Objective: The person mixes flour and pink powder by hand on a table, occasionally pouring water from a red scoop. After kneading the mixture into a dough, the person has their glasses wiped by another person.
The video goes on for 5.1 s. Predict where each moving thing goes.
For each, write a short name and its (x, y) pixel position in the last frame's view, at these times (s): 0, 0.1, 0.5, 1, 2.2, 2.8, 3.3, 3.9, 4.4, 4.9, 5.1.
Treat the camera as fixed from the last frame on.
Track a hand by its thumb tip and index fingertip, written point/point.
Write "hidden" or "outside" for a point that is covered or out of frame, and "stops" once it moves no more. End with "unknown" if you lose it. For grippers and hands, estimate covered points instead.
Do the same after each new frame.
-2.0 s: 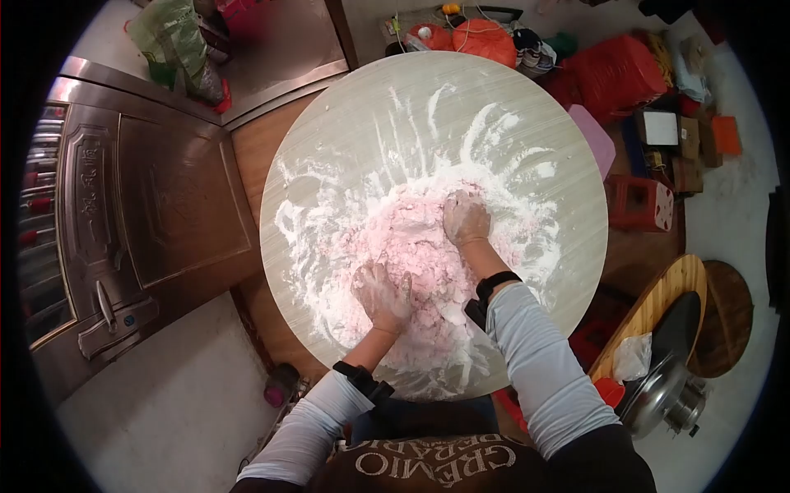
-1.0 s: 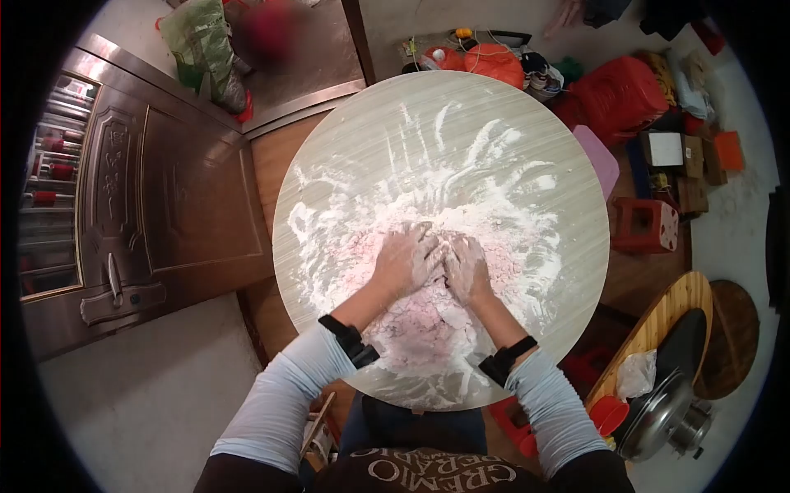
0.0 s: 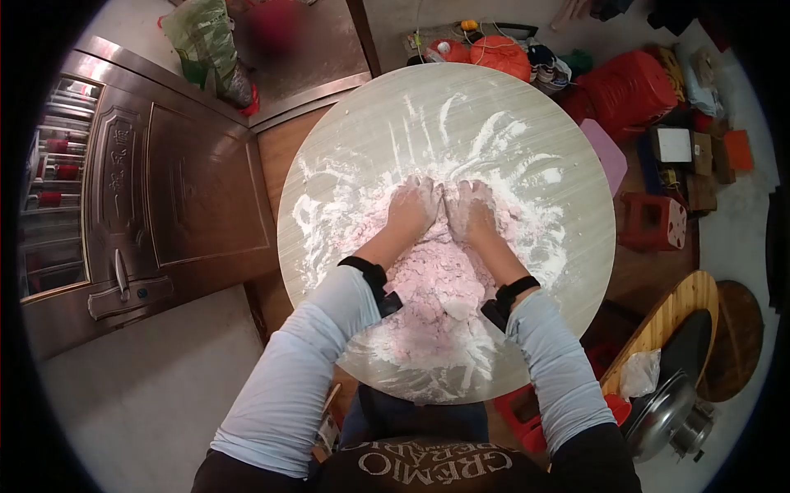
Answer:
left hand: (437, 193)/(427, 187) (423, 202)/(414, 193) (413, 196)/(415, 182) (441, 268)/(432, 260) (429, 196)/(426, 190) (434, 254)/(428, 239) (442, 261)/(434, 247) stops
right hand: (452, 197)/(465, 187) (470, 196)/(479, 177) (462, 174)/(453, 172) (454, 266)/(457, 251) (425, 186)/(441, 201) (441, 213)/(449, 204) (440, 205)/(444, 203) (444, 232)/(448, 226) (486, 202)/(498, 191) (467, 236)/(473, 234) (472, 257)/(476, 248)

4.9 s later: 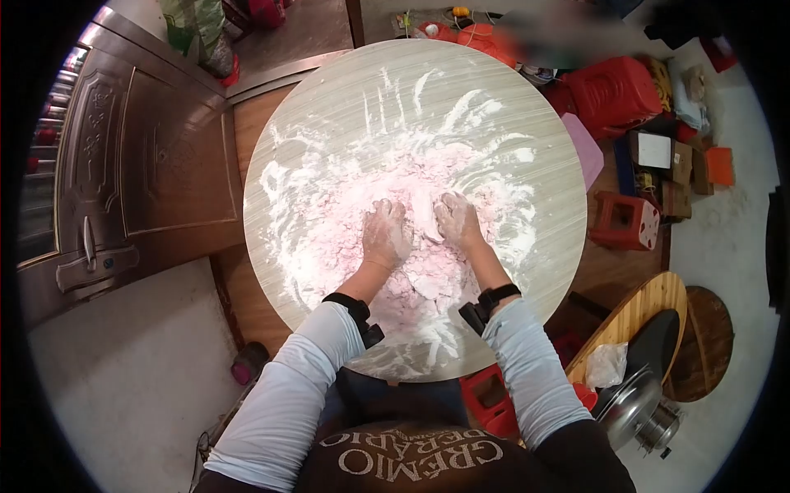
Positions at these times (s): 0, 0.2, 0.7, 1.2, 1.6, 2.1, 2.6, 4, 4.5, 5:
red plastic water scoop: (584, 396) (584, 396) (584, 396) (584, 396) (584, 396) (584, 396) (584, 396) (584, 396) (581, 406) (563, 335)
left hand: (407, 229)/(400, 211) (409, 228)/(402, 212) (411, 230)/(404, 214) (423, 157)/(416, 153) (417, 214)/(413, 207) (408, 234)/(405, 221) (414, 209)/(408, 188) (416, 210)/(412, 179) (434, 180)/(420, 171) (398, 228)/(405, 216)
right hand: (435, 208)/(442, 207) (438, 230)/(443, 222) (438, 184)/(447, 192) (454, 154)/(462, 159) (415, 217)/(419, 209) (414, 231)/(424, 223) (423, 214)/(431, 204) (556, 417)/(556, 422) (564, 427)/(553, 431) (544, 386)/(533, 400)

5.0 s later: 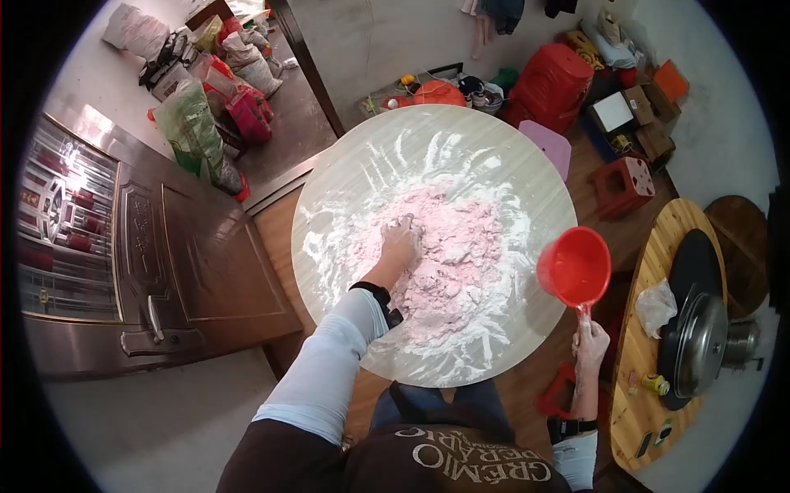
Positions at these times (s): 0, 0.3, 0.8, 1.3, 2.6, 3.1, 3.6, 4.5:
red plastic water scoop: (575, 266) (510, 229) (458, 218) (472, 223) (632, 328) (646, 355) (646, 347) (646, 347)
left hand: (418, 244)/(420, 235) (419, 264)/(411, 256) (410, 273)/(401, 263) (407, 271)/(401, 263) (401, 265)/(400, 254) (410, 295)/(395, 277) (357, 283)/(339, 274) (383, 245)/(379, 233)
right hand: (584, 316)/(581, 333) (531, 278)/(535, 291) (492, 254)/(509, 258) (501, 254)/(520, 257) (626, 359)/(614, 368) (640, 369)/(629, 372) (512, 305)/(531, 289) (443, 222)/(442, 216)

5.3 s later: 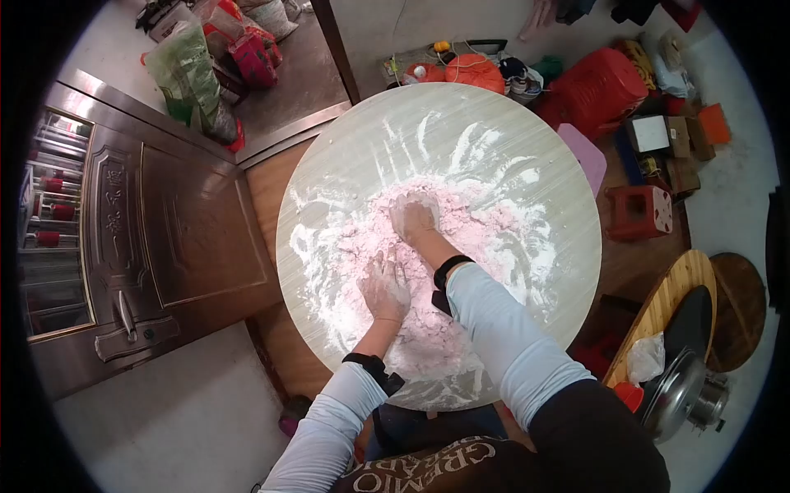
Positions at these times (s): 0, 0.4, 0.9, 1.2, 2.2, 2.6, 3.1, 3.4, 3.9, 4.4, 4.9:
pink flour dough mixture: (420, 265) (418, 267) (423, 269) (421, 269) (427, 275) (422, 272) (432, 276) stops
left hand: (401, 268)/(392, 249) (395, 263)/(380, 255) (392, 263)/(379, 251) (392, 268)/(384, 258) (413, 211)/(409, 210) (426, 280)/(422, 270) (418, 227)/(410, 239) (414, 242)/(405, 237) (368, 228)/(364, 223) (411, 238)/(407, 239) (427, 269)/(421, 266)
right hand: (394, 221)/(403, 217) (412, 198)/(419, 184) (409, 279)/(412, 263) (391, 232)/(397, 225) (426, 202)/(437, 197) (428, 278)/(430, 270) (424, 230)/(427, 222) (432, 247)/(438, 236) (476, 217)/(479, 212) (416, 234)/(433, 241) (430, 272)/(436, 264)

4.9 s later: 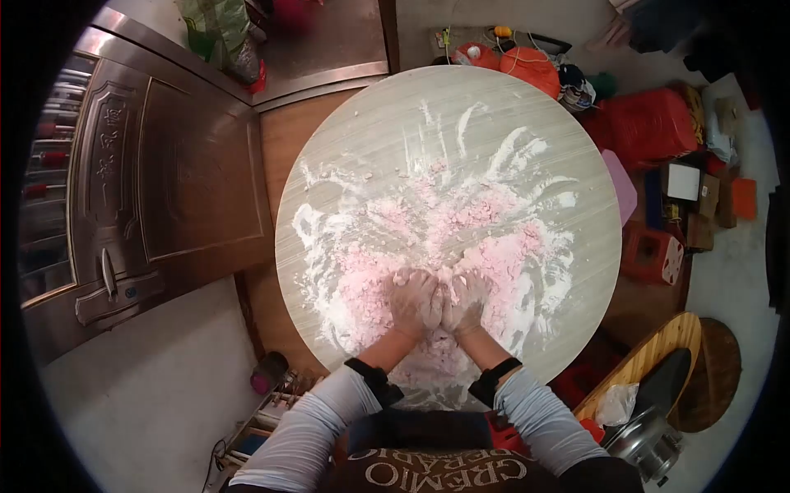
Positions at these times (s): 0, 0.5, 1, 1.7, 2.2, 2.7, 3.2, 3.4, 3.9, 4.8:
pink flour dough mixture: (434, 283) (436, 288) (441, 290) (437, 296) (430, 280) (441, 294) (438, 306) (435, 286) (434, 296) (450, 302)
left hand: (441, 290)/(434, 283) (439, 240)/(430, 241) (367, 256)/(365, 243) (404, 303)/(385, 295) (418, 308)/(390, 301) (399, 222)/(389, 207) (438, 317)/(431, 303) (433, 281)/(429, 273) (431, 230)/(417, 241) (421, 277)/(397, 258)
right hand: (442, 290)/(449, 281) (442, 244)/(447, 239) (536, 264)/(540, 254) (448, 278)/(462, 265) (445, 240)/(457, 226) (487, 191)/(496, 191) (432, 311)/(439, 291) (435, 280)/(443, 265) (428, 237)/(434, 227) (467, 304)/(484, 293)

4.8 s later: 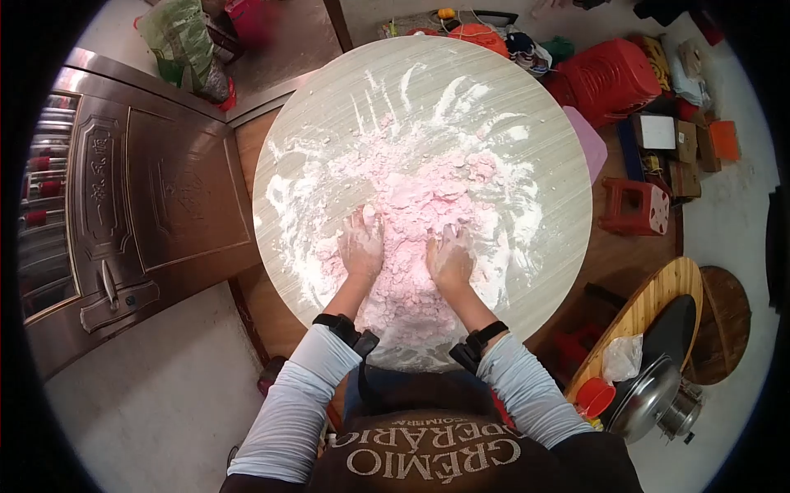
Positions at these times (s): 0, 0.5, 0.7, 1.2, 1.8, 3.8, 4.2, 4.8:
pink flour dough mixture: (413, 240) (405, 230) (406, 244) (402, 246) (394, 237) hidden (415, 207) (412, 209)
left hand: (379, 217)/(358, 206) (386, 209)/(355, 197) (384, 210)/(357, 197) (372, 234)/(354, 205) (345, 259)/(349, 231) unknown
right hand: (430, 240)/(447, 230) (407, 225)/(419, 214) (403, 238)/(420, 221) (429, 309)/(442, 287) (450, 289)/(464, 272) unknown

